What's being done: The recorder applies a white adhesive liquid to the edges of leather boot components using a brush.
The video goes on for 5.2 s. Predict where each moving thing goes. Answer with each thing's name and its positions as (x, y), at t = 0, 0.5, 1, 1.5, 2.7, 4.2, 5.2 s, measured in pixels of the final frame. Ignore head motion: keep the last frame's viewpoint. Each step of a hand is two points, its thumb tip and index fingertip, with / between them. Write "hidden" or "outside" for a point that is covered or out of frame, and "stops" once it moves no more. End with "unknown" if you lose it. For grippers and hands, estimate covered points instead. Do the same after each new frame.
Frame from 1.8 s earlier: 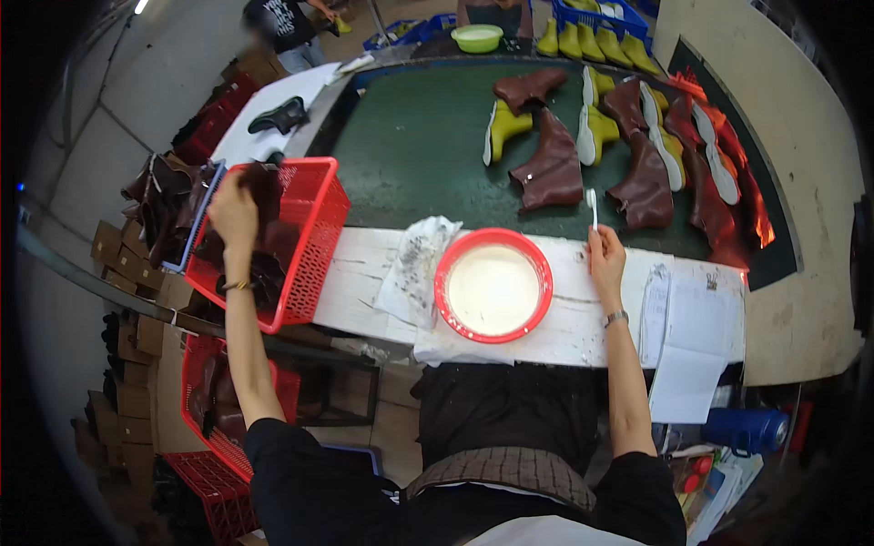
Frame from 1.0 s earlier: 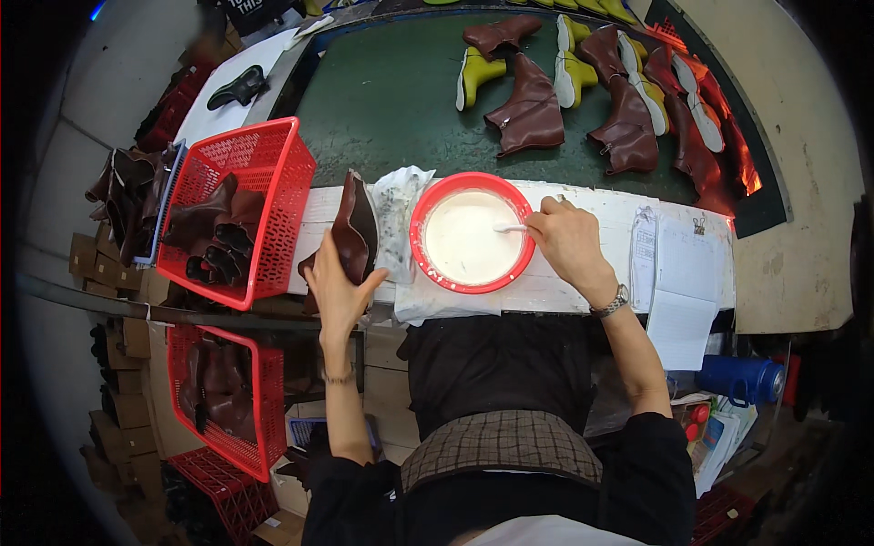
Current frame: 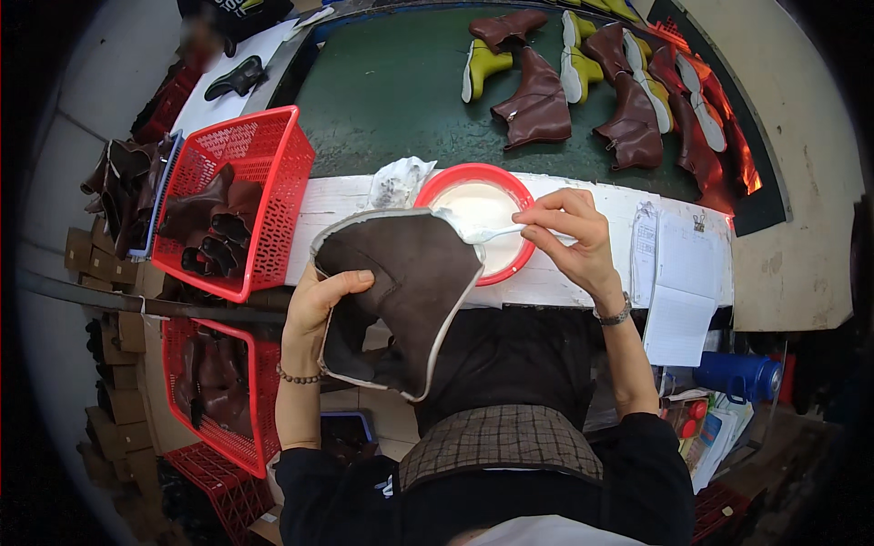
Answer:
white and purple toothbrush: (508, 229) (519, 216) (518, 227) (532, 226) (490, 260) (463, 223) (471, 226)
brown leather boot upper with zipper: (393, 293) (362, 220) (370, 227) (354, 230) (391, 196) (396, 312) (440, 314)
left hand: (368, 278)/(373, 237) (336, 216)/(324, 204) (372, 243)/(335, 202) (359, 293)/(325, 223) (405, 277)/(339, 234) (311, 328)/(310, 281) (365, 364)/(383, 271)
right hand: (526, 234)/(521, 218) (532, 221)/(531, 214) (533, 229)/(536, 221) (545, 230)/(547, 224) (505, 266)/(505, 249) (485, 223)/(480, 211) (496, 221)/(490, 207)

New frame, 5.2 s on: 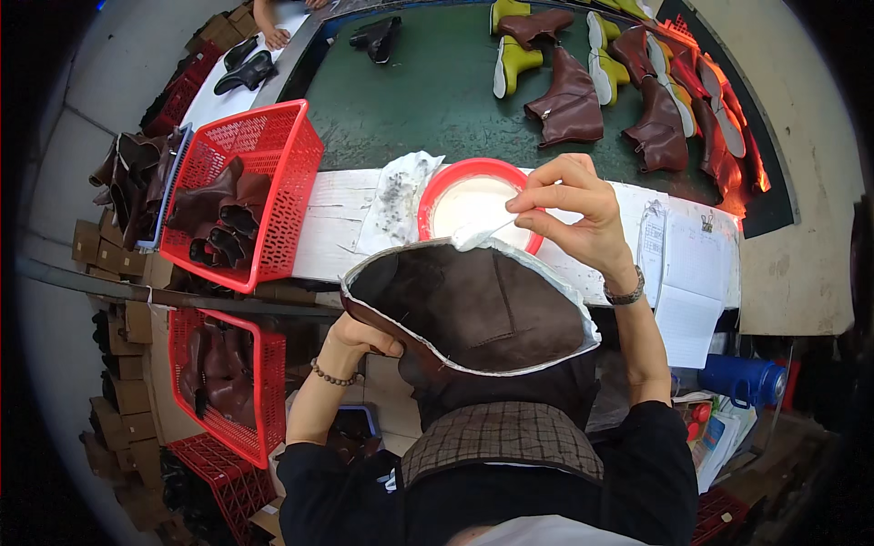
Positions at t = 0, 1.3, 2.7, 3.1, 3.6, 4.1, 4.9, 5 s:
white and purple toothbrush: (503, 225) (580, 175) (581, 175) (557, 190) (517, 228) (538, 216) (494, 236) (511, 213)
brown leather boot upper with zipper: (464, 311) (368, 188) (452, 104) stops
brown leather boot upper with elastic panel: hidden hidden (217, 403) (291, 269) (341, 231) (375, 261) (374, 231) (361, 227)
left hand: (388, 362)/(407, 268) (353, 257)/(358, 209) (181, 425)/(175, 416) (232, 312)/(235, 310) (356, 233)/(309, 201) (361, 253)/(359, 218) (365, 222)/(346, 190) (360, 216)/(324, 181)
right hand: (527, 221)/(523, 207) (575, 191)/(567, 189) (581, 193)/(574, 190) (555, 199)/(550, 186) (526, 231)/(526, 224) (548, 226)/(547, 216) (511, 242)/(511, 229) (520, 223)/(521, 214)

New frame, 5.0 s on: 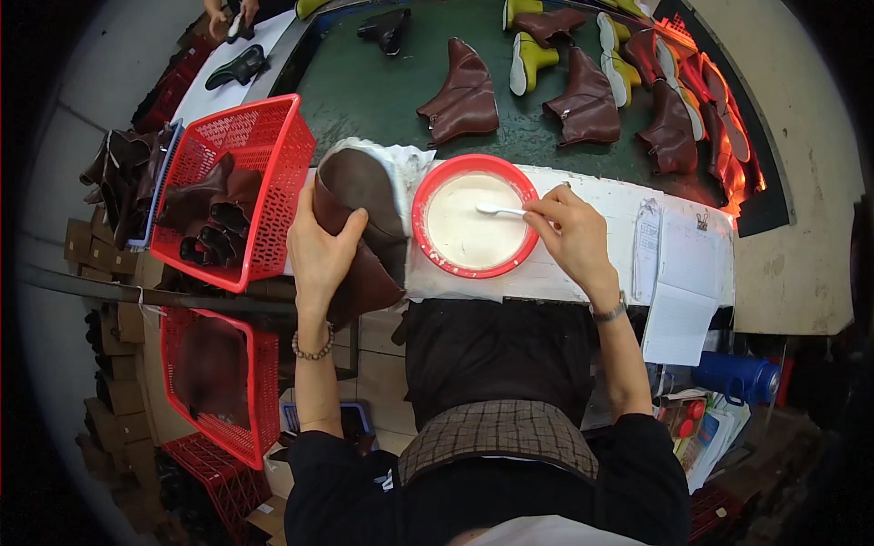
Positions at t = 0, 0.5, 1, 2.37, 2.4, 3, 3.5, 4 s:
white and purple toothbrush: (516, 212) (526, 206) (480, 243) (509, 204) (508, 201) (479, 216) (461, 215) (484, 215)
brown leather boot upper with elastic panel: (362, 225) (357, 226) (390, 201) (362, 256) (365, 258) (403, 293) (441, 297) (430, 292)
left hand: (361, 214)/(323, 177) (352, 285)/(337, 222) (377, 286)/(361, 235) (323, 309)/(319, 294) (323, 313)/(319, 301) (336, 313)/(330, 264) (376, 331)/(391, 293) (371, 321)/(374, 269)
right hand: (525, 222)/(526, 213) (541, 218)/(544, 212) (498, 247)/(498, 236) (521, 210)/(524, 207) (521, 209)/(522, 204) (501, 217)/(493, 206) (484, 215)/(482, 202) (495, 218)/(491, 202)

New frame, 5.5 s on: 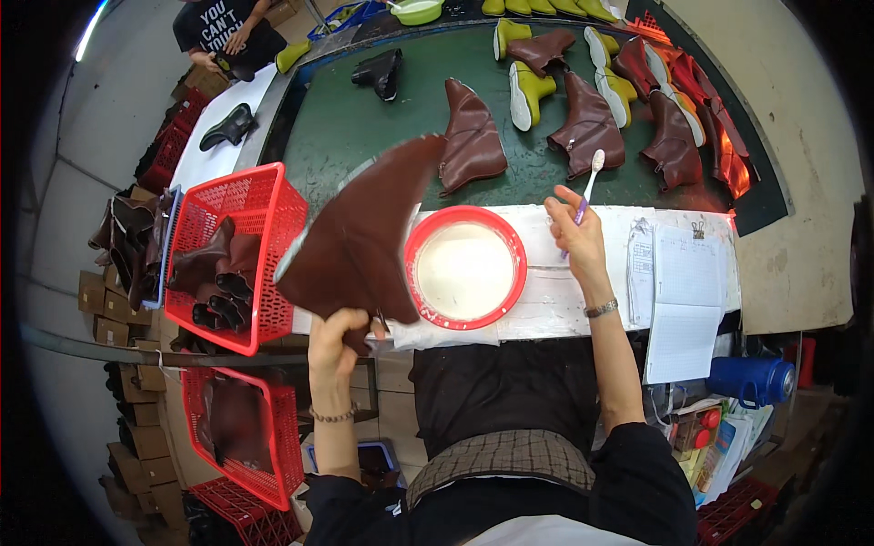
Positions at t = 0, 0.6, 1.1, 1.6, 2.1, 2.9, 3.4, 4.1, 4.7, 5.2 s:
white and purple toothbrush: (586, 195) (571, 200) (579, 194) (573, 187) (563, 192) (570, 211) (564, 194) (561, 186) stops
brown leather boot upper with elastic panel: (359, 239) (404, 68) (427, 79) stops
black leather boot upper: (378, 72) (378, 72) (378, 72) (378, 72) (378, 72) (355, 95) (309, 109) (320, 293) (330, 297) (332, 321)
left hand: (360, 311)/(359, 277) (405, 94)/(404, 92) (365, 168)/(365, 135) (237, 284)/(225, 271) (269, 190)/(258, 162) (315, 114)/(311, 109) (235, 99)/(244, 107) (297, 214)/(299, 212) (324, 272)/(306, 244) (319, 298)/(313, 267)
right hand: (549, 204)/(553, 193) (552, 217)/(556, 209) (559, 212)/(562, 204) (557, 207)/(560, 199) (549, 213)/(552, 206) (551, 229)/(556, 222) (548, 215)/(551, 209) stops

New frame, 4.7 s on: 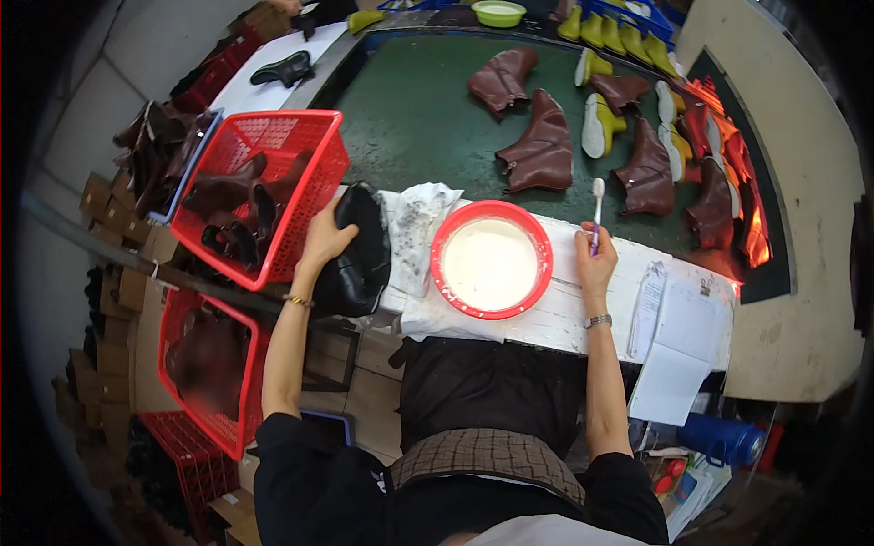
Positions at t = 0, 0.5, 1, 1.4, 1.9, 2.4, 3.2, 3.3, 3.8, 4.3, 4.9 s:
white and purple toothbrush: (597, 216) (597, 215) (596, 209) (537, 261) (536, 268) (524, 276) (570, 276) stops
black leather boot upper: (355, 253) (361, 272) (372, 271) (403, 310) (417, 339) (411, 317) (405, 203) (449, 197) (580, 205) (332, 60) (272, 113)
left hand: (354, 228)/(344, 196) (349, 248)/(351, 217) (362, 250)/(361, 214) (395, 293)/(395, 261) (419, 314)/(426, 295) (410, 289)/(414, 263) (381, 184)/(357, 141) (429, 182)/(399, 135) (542, 254)/(544, 218) (333, 70)/(332, 74) (256, 111)/(236, 108)
right hand: (580, 232)/(584, 227) (579, 232)/(583, 227) (588, 227)/(583, 220) (549, 266)/(550, 257) (547, 275)/(548, 261) (534, 279)/(536, 269) (485, 328)/(517, 239) (470, 314)/(511, 229) (602, 297)/(611, 245) (627, 288)/(629, 281) (632, 300)/(634, 295)

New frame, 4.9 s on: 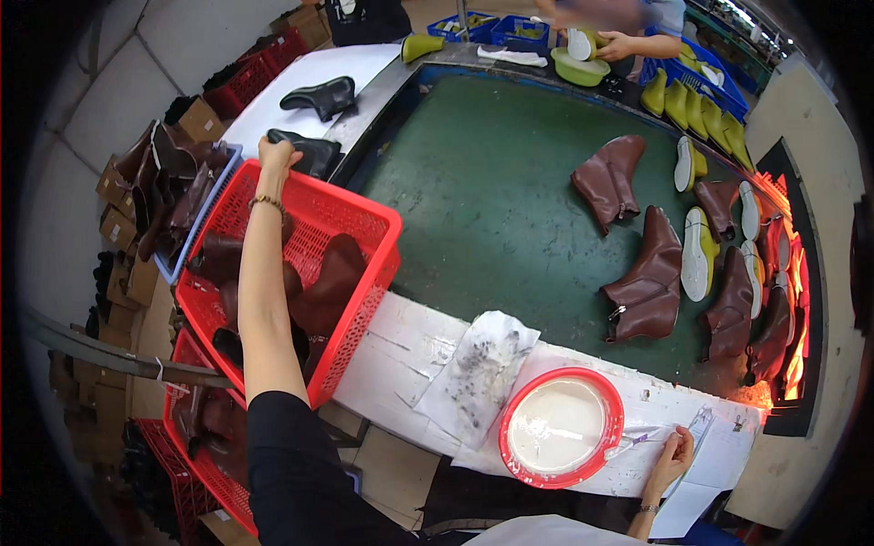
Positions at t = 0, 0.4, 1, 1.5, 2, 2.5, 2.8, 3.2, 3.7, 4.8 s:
white and purple toothbrush: (632, 444) (632, 444) (626, 439) (677, 414) (678, 419) (634, 450) (607, 448) (615, 479) (588, 507) (620, 451)
brown leather boot upper with elastic panel: hidden hidden hidden (216, 417) (271, 441) (435, 395) (429, 384) (466, 499) (482, 495) (420, 388)
left hand: (288, 149)/(263, 138) (280, 130)/(289, 144) (195, 432)/(174, 402) (237, 404)/(219, 392) (239, 492)/(242, 468) (424, 418)/(405, 394) (445, 377)/(420, 320) (476, 491)/(487, 455) (484, 483)/(489, 452) (398, 433)/(405, 392)
right hand: (674, 435)/(677, 429) (675, 432)/(672, 427) (639, 431)/(645, 414) (658, 419)/(650, 417) (663, 422)/(658, 405) (634, 436)/(639, 429) (611, 429)/(617, 424) (615, 453)/(623, 441) (589, 478)/(596, 474) (620, 434)/(625, 428)

